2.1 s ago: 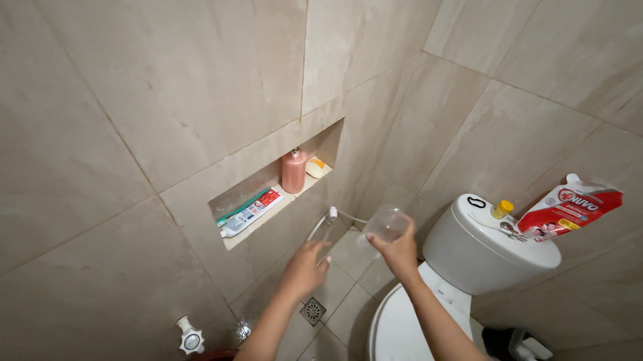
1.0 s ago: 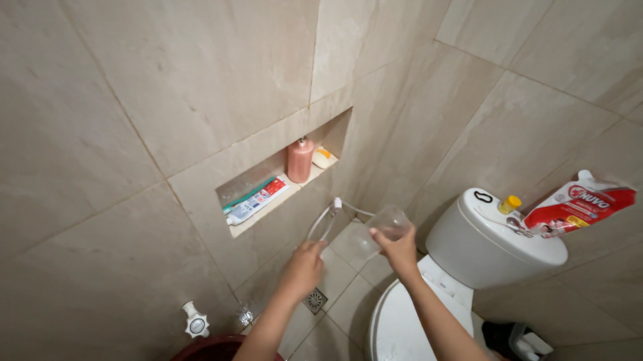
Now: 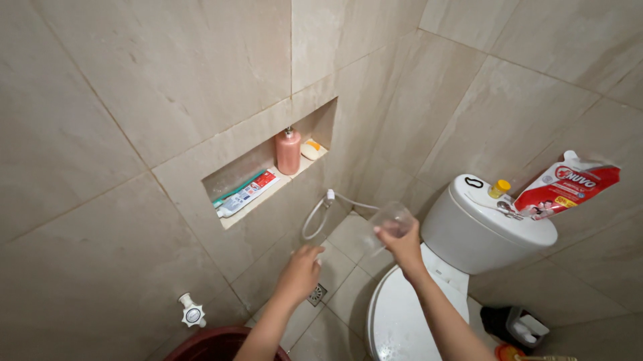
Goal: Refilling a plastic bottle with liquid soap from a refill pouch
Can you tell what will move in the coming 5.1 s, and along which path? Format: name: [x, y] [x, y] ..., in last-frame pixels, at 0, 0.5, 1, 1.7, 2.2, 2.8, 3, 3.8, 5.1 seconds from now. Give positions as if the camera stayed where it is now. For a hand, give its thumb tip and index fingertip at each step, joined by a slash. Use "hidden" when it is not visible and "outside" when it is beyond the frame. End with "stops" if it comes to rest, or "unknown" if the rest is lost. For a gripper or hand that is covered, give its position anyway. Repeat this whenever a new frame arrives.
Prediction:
clear plastic bottle: [387, 227] [380, 245] [369, 253] [382, 243] [411, 257] [530, 312] [570, 330] outside [642, 302]
left hand: [317, 262]/[321, 250] [322, 272]/[327, 260] [321, 279]/[327, 265] [313, 289]/[317, 274] [336, 287]/[338, 274] [460, 312]/[461, 300] [504, 333]/[506, 320] outside/[595, 333] [609, 284]/[598, 257]
right hand: [377, 231]/[402, 215] [378, 262]/[375, 235] [376, 267]/[361, 248] [374, 257]/[402, 232] [402, 267]/[430, 253] [521, 321]/[562, 310] [573, 340]/[605, 335] outside outside

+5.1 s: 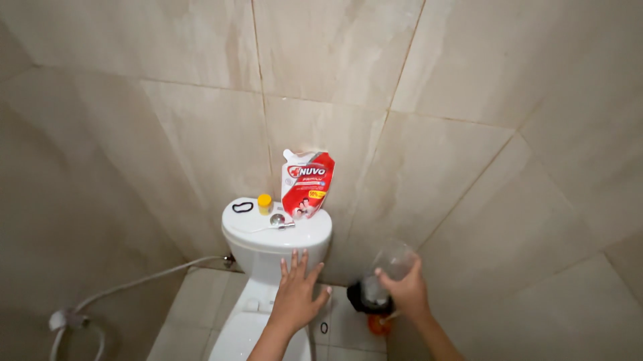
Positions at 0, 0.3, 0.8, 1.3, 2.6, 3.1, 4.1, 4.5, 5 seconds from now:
clear plastic bottle: [388, 269] [377, 259] [352, 235] [285, 226] [275, 221] [276, 208] stops
red and white soap refill pouch: [306, 183] [306, 183] [306, 183] [306, 183] [306, 183] [315, 181] [282, 222] [213, 242] [185, 235]
silver pump head with white tube: [284, 225] [284, 225] [284, 225] [284, 225] [284, 225] [284, 225] [284, 225] [284, 225] [301, 207]
left hand: [328, 291]/[320, 262] [321, 269]/[315, 246] [310, 261]/[305, 252] [304, 239]/[279, 216] [287, 248]/[255, 222] [251, 274]/[240, 262] [259, 264]/[269, 258] [197, 274]/[219, 256] [177, 255]/[203, 239]
right hand: [377, 275]/[405, 250] [369, 257]/[396, 238] [357, 231]/[369, 225] [312, 223]/[293, 241] [329, 205]/[330, 207] [331, 195]/[332, 194] [316, 243]/[313, 238] [263, 279]/[252, 262] [299, 207]/[296, 202]

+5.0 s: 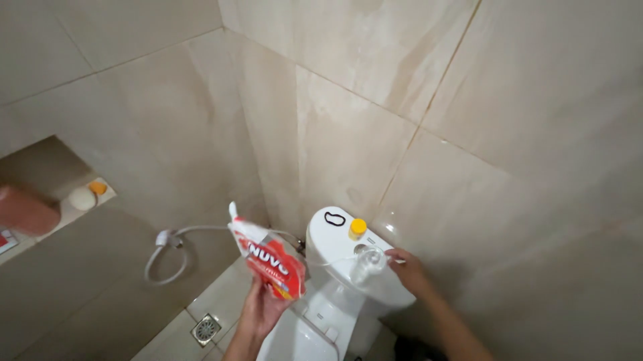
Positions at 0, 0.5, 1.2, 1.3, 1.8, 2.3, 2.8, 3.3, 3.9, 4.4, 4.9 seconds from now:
red and white soap refill pouch: [268, 259] [243, 261] [237, 265] [238, 267] [264, 254] [351, 244] [409, 329] [441, 310] [434, 280] [447, 283] [453, 266]
silver pump head with white tube: [392, 260] [359, 246] [377, 254] [380, 255] [388, 251] [388, 251] [388, 251] hidden hidden hidden hidden
left hand: [254, 270]/[282, 258] [224, 288]/[249, 266] [216, 297]/[241, 277] [216, 297]/[242, 278] [239, 283]/[263, 266] [321, 256]/[348, 251] [354, 266]/[342, 248] [403, 314]/[415, 275] [385, 273]/[377, 251] [386, 266]/[378, 250] [393, 253]/[387, 246]
right hand: [390, 259]/[388, 251] [365, 255]/[356, 250] [383, 260]/[385, 253] [383, 261]/[384, 254] [415, 244]/[413, 241] [373, 268]/[340, 279] [398, 328]/[369, 316] [423, 289]/[405, 273] [463, 299]/[455, 284] [483, 291]/[494, 273] [496, 285]/[507, 271]

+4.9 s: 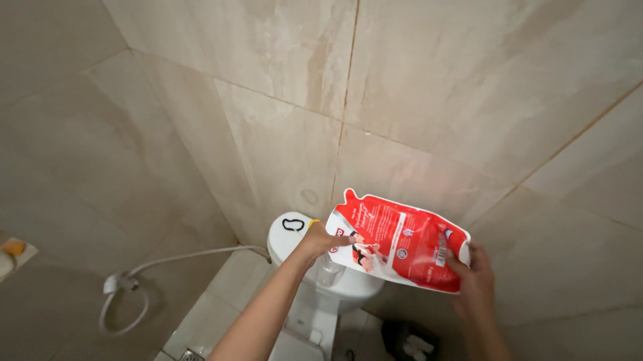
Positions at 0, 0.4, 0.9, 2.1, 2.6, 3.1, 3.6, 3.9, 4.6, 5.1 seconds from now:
red and white soap refill pouch: [398, 243] [392, 236] [392, 233] [395, 231] [396, 230] [394, 229] stops
left hand: [353, 242]/[349, 236] [347, 239]/[345, 231] [347, 237]/[347, 231] [348, 234]/[345, 230] [349, 234]/[345, 230] [349, 231]/[347, 228] stops
right hand: [449, 252]/[458, 238] [437, 245]/[451, 226] [432, 243]/[447, 222] [434, 238]/[450, 219] [435, 240]/[451, 218] [433, 239]/[447, 216] stops

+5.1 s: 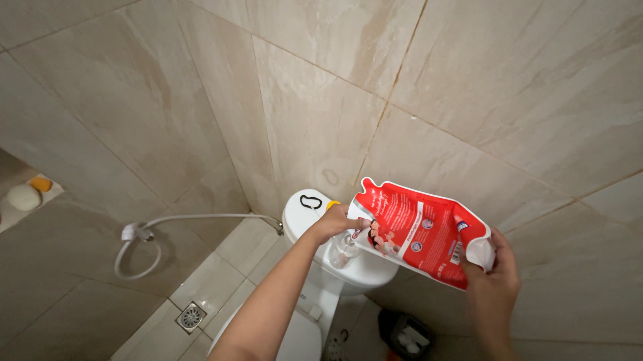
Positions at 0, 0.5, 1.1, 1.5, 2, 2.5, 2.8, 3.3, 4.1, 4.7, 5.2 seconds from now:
left hand: [369, 225]/[364, 223] [368, 226]/[364, 225] [367, 220]/[367, 218] [365, 218]/[367, 217] [365, 215]/[366, 215] [365, 212]/[363, 215] [364, 212]/[363, 215] [363, 210]/[363, 214] [361, 210]/[359, 216] [362, 208]/[363, 211] [370, 215]/[369, 199]
right hand: [465, 253]/[486, 228] [463, 253]/[484, 228] [460, 251]/[481, 229] [459, 253]/[481, 230] [457, 251]/[481, 228] [459, 249]/[480, 226] [458, 247]/[478, 225] [456, 245]/[477, 223] [453, 243]/[473, 224] [451, 239]/[469, 221] [452, 237]/[468, 218]

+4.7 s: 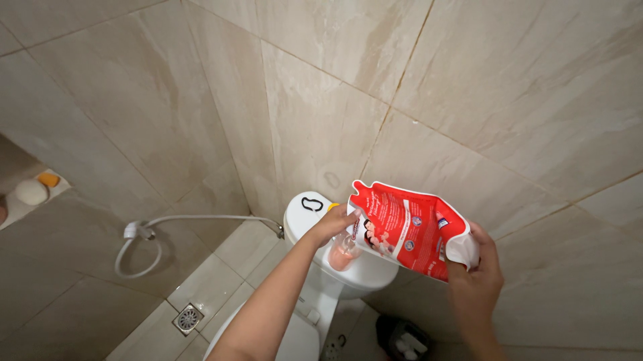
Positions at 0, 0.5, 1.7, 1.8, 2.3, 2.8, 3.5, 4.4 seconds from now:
left hand: [361, 211]/[362, 214] [369, 218]/[368, 202] [372, 231]/[364, 199] stops

